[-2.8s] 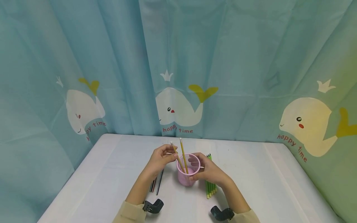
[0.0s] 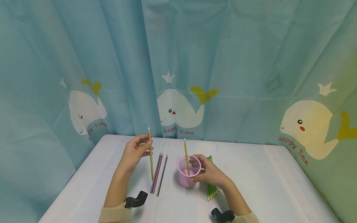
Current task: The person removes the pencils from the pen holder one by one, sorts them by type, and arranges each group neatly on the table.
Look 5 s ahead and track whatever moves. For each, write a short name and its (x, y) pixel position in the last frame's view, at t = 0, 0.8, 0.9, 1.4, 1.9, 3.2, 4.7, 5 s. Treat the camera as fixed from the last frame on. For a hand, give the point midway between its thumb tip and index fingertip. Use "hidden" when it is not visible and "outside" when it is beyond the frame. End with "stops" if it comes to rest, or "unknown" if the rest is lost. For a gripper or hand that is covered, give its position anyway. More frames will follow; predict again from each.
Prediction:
yellow pencil with white eraser: (151, 154) (149, 162) (149, 163) (149, 165) (150, 168) (153, 172) hidden hidden
yellow pencil with white eraser: (187, 158) (187, 158) (187, 158) (187, 158) (187, 158) (187, 158) (183, 163) (183, 164)
left hand: (151, 140) (151, 146) (150, 147) (150, 152) (152, 156) (158, 156) (179, 152) (181, 154)

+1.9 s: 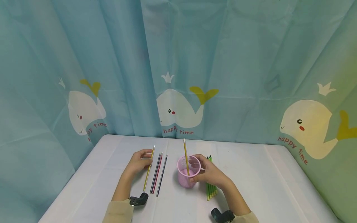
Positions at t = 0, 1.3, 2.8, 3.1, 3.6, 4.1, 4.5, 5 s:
yellow pencil with white eraser: (186, 159) (186, 159) (182, 163) (183, 164) (185, 166) (185, 165) (179, 157) (163, 150)
left hand: (151, 156) (157, 156) (179, 152) (180, 154) (186, 157) (187, 158) (179, 149) (161, 141)

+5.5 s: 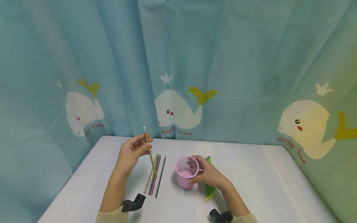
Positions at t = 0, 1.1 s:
yellow pencil with white eraser: (151, 153) (144, 166)
left hand: (149, 140) (146, 151)

